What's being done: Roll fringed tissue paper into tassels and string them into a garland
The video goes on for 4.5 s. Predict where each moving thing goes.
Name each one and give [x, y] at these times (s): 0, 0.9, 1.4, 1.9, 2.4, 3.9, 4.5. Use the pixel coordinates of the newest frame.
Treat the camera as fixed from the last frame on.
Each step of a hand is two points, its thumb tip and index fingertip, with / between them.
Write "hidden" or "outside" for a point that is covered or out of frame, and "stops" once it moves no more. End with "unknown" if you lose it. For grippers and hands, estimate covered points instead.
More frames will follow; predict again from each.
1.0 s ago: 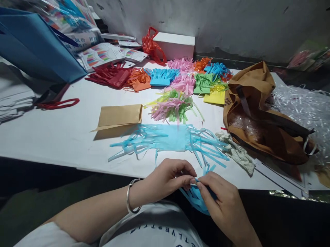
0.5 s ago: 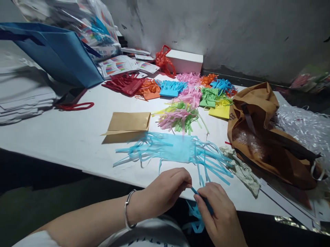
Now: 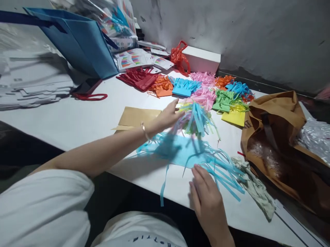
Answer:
light blue fringed tissue sheet: [183, 152] [185, 166] [188, 167] [184, 171] [186, 169] [187, 173] [186, 170]
left hand: [187, 114]/[189, 106] [175, 175]/[179, 174] [175, 179]/[183, 173] [176, 181]/[177, 183] [176, 179]/[179, 182] [177, 166]/[169, 170] [177, 164]/[170, 169]
right hand: [196, 183]/[192, 169] [197, 174]/[210, 159] [208, 180]/[215, 164] [197, 188]/[197, 170] [191, 203]/[186, 183] [199, 169]/[200, 168] [190, 180]/[185, 175]

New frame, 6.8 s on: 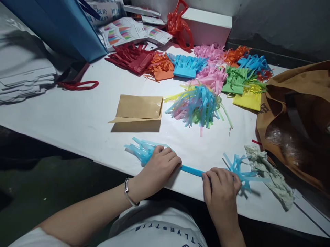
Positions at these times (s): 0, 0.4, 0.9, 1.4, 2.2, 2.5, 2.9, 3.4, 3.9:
light blue fringed tissue sheet: [192, 171] [189, 169] [191, 171] [195, 171] [204, 191] [211, 197] [223, 206] [236, 193] [230, 188]
left hand: [179, 162]/[179, 167] [182, 164]/[182, 167] [184, 167]/[184, 171] [182, 165]/[184, 171] [222, 216]/[209, 207] [248, 218]/[233, 213] [271, 222]/[269, 228] [286, 153]/[282, 157] unknown
right hand: [206, 174]/[206, 177] [195, 174]/[192, 175] [201, 175]/[197, 176] [206, 175]/[202, 175] [223, 204]/[217, 202] [239, 215]/[243, 206] [268, 224]/[273, 211] [289, 200]/[276, 200] [278, 190]/[267, 189]

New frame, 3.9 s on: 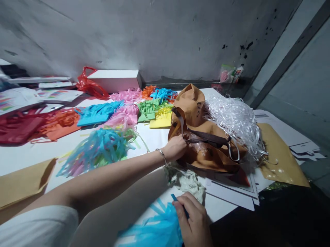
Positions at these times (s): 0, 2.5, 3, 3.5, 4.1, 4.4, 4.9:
light blue fringed tissue sheet: [160, 228] [106, 148] stops
orange fringed tissue stack: [61, 124] [55, 125] [25, 119] outside [94, 239] [100, 235] [96, 235]

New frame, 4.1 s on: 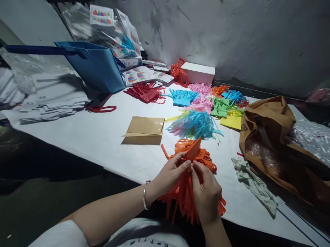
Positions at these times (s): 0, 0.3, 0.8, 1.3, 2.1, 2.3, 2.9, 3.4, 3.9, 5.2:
left hand: [193, 161]/[194, 155] [189, 161]/[190, 155] [188, 164]/[190, 158] [189, 163]/[191, 157] [189, 164]/[190, 158] [189, 165]/[191, 159] [188, 161]/[191, 165] [192, 171]/[194, 164] [188, 169]/[194, 167] [191, 170]/[196, 169]
right hand: [194, 169]/[193, 164] [192, 171]/[189, 165] [196, 171]/[194, 170] [247, 172]/[247, 173] [245, 172]/[246, 168] [198, 172]/[197, 162] [194, 166]/[191, 166] [198, 166]/[198, 170] [202, 166]/[197, 166] [201, 176]/[198, 171]

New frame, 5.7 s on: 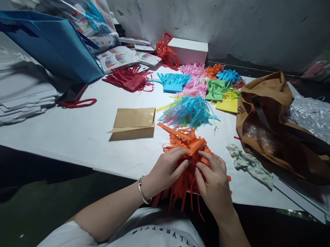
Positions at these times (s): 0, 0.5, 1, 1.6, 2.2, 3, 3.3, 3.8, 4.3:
left hand: [188, 160]/[193, 159] [188, 161]/[192, 159] [188, 162]/[192, 160] [187, 159]/[190, 158] [188, 160]/[192, 159] [190, 161]/[193, 159] [190, 160]/[193, 159] [191, 167]/[193, 158] [190, 171]/[194, 156]
right hand: [199, 167]/[194, 167] [199, 165]/[193, 167] [196, 165]/[200, 175] [243, 161]/[242, 157] [248, 159]/[246, 159] [191, 181]/[195, 178] [195, 180]/[194, 184] [197, 177]/[193, 183] [198, 178]/[196, 186]

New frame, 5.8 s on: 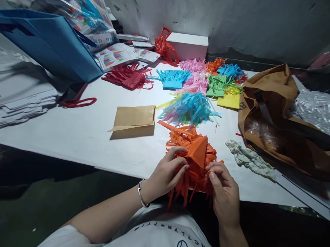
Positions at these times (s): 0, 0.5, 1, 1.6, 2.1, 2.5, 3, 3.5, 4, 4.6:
left hand: [185, 165]/[187, 168] [186, 166]/[188, 168] [187, 164]/[190, 168] [186, 164]/[191, 167] [188, 166]/[190, 170] [190, 167]/[188, 170] [192, 168]/[189, 171] [190, 167]/[189, 169] [189, 167]/[190, 170] [192, 168]/[195, 171]
right hand: [211, 171]/[209, 177] [228, 160]/[224, 163] [194, 185]/[195, 179] [196, 176]/[193, 176] [194, 177]/[194, 176] [196, 171]/[197, 173] [198, 166]/[197, 172] [211, 166]/[206, 169] [212, 167]/[209, 176] [197, 167]/[196, 175]

